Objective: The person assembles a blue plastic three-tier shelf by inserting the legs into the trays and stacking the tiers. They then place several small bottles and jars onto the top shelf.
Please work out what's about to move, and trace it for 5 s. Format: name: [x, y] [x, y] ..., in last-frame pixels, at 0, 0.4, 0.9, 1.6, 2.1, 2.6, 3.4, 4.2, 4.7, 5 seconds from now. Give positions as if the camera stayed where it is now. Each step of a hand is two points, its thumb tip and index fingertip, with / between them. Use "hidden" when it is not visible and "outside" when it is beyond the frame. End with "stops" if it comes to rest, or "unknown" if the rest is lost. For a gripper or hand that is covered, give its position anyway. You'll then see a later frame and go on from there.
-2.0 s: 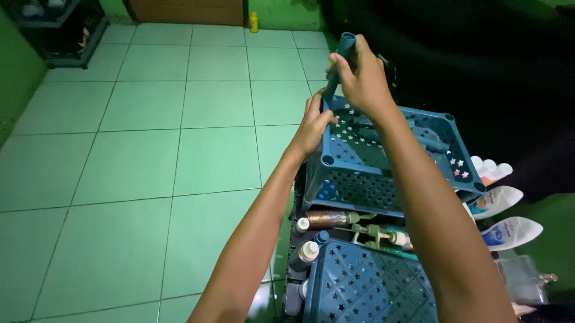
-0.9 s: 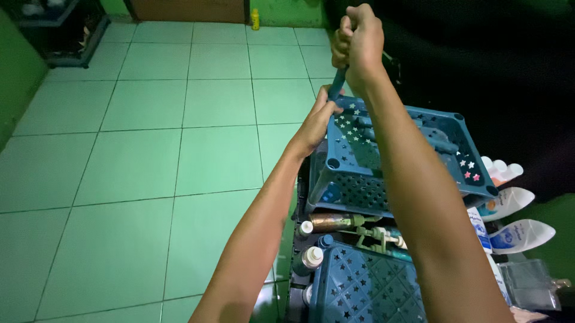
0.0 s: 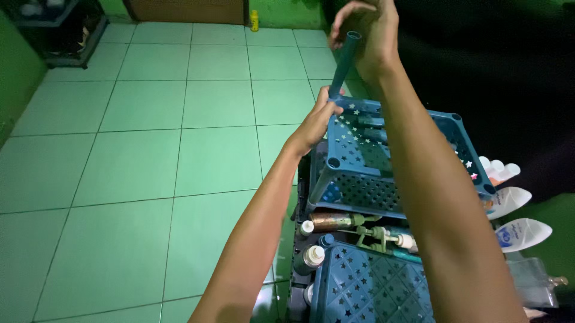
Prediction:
blue plastic tube leg: [377, 136] [377, 136] [377, 136] [377, 136] [402, 157] [433, 151] [527, 164] [554, 111] [513, 95] [513, 94]
left hand: [332, 105]/[340, 94] [336, 104]/[344, 91] [336, 97]/[342, 90] [333, 99]/[322, 82] [357, 127]/[358, 123] [391, 136]/[394, 110] [446, 165]/[429, 153] [464, 165]/[429, 113] [458, 187]/[428, 113] [459, 188]/[427, 113]
right hand: outside/[342, 26] [348, 24]/[350, 48] [353, 21]/[348, 44] [434, 49]/[406, 64] [398, 153]/[397, 139] [419, 149]/[416, 134] [485, 120]/[462, 116] [547, 68]/[509, 92] [514, 58]/[482, 80] [509, 56]/[480, 85]

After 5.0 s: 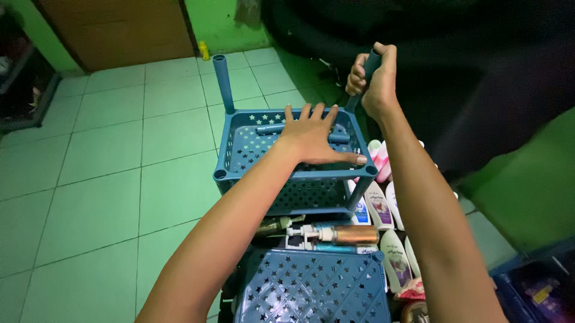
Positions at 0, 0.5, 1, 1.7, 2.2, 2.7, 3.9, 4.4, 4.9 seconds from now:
right hand: [381, 44]/[367, 73] [367, 41]/[359, 74] [373, 43]/[364, 76] [378, 46]/[362, 74] [377, 43]/[373, 42] [363, 38]/[369, 63] [377, 30]/[370, 61] [365, 35]/[368, 67] [370, 36]/[365, 64]

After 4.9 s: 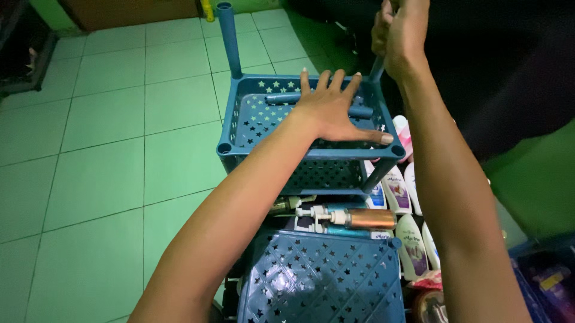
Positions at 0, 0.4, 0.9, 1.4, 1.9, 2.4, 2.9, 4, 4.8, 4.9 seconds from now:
left hand: [383, 151]/[355, 76] [384, 150]/[356, 75] [385, 149]/[355, 75] [383, 148]/[355, 73] [382, 148]/[354, 74] [384, 149]/[356, 76] [383, 148]/[356, 73] [384, 150]/[357, 76] [373, 81]/[348, 53] [363, 75]/[342, 47]
right hand: outside/[397, 27] outside/[398, 26] [395, 8]/[382, 26] [388, 12]/[387, 35] [384, 15]/[382, 37] [383, 14]/[383, 30] [387, 6]/[389, 27] [392, 9]/[386, 31] [419, 46]/[418, 53] [383, 78]/[385, 77]

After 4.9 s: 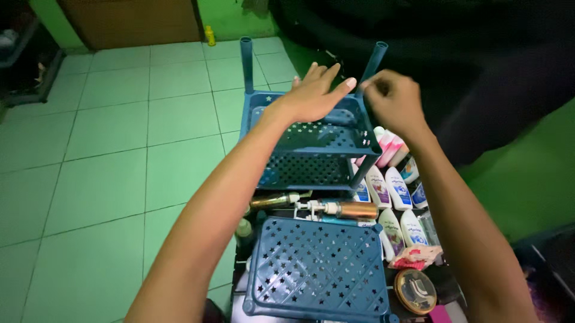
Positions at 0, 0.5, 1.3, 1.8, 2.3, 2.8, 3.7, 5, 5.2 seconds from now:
blue plastic tube leg: [336, 120] [330, 120] [263, 110] [250, 115] [235, 120] [241, 120] [239, 119] [247, 118] [246, 117]
left hand: [350, 84]/[334, 64] [237, 105]/[243, 87] [269, 156]/[247, 115] [266, 152]/[253, 118] [269, 152]/[257, 119] [273, 152]/[260, 122] [267, 149]/[257, 117] [256, 118]/[276, 142] [258, 118]/[276, 140]
right hand: [367, 88]/[369, 88] [342, 127]/[335, 115] [303, 71]/[283, 111] [275, 76]/[264, 103] [255, 76]/[251, 96] [248, 80]/[262, 100] [247, 76]/[255, 101] [245, 70]/[265, 98] [246, 70]/[262, 98]

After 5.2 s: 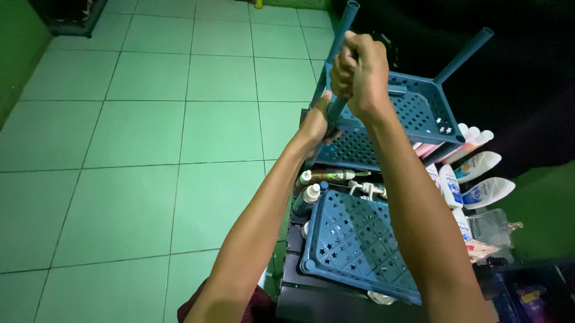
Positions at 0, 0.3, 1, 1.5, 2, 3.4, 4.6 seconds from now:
blue plastic tube leg: [394, 89] [394, 89] [394, 89] [394, 89] [391, 97] [553, 171] [526, 130]
left hand: [327, 91]/[340, 117] [328, 91]/[342, 109] [329, 90]/[341, 109] [328, 93]/[340, 112] [325, 95]/[339, 117] [481, 184]/[488, 157] [441, 154]/[449, 140]
right hand: [354, 33]/[361, 68] [360, 29]/[360, 65] [363, 35]/[362, 71] [419, 72]/[389, 92] [405, 97]/[406, 88] [530, 134]/[516, 145] [547, 95]/[509, 121]

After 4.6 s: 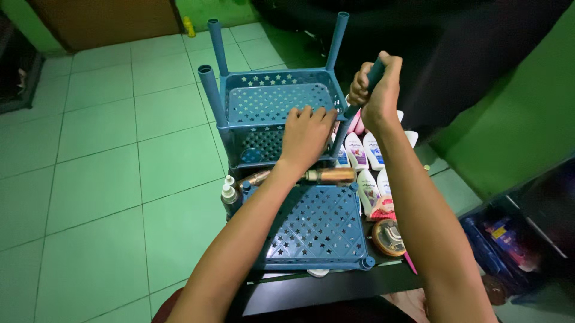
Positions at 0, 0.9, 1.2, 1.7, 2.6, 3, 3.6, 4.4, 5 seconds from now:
blue plastic tube leg: [365, 87] [358, 90] [358, 91] [355, 95] [352, 92] [353, 91] [352, 97] [354, 96] [357, 94]
left hand: [330, 125]/[333, 112] [343, 150]/[329, 141] [357, 146]/[348, 133] [355, 133]/[348, 129] [353, 132]/[349, 131] [351, 132]/[349, 128] [351, 133]/[345, 137] [350, 130]/[347, 126] [355, 158]/[339, 153]
right hand: [386, 53]/[370, 82] [374, 50]/[358, 79] [369, 53]/[358, 64] [355, 46]/[366, 74] [361, 46]/[363, 72] [359, 46]/[362, 72] [354, 60]/[349, 80] [358, 57]/[364, 83] [376, 47]/[357, 77]

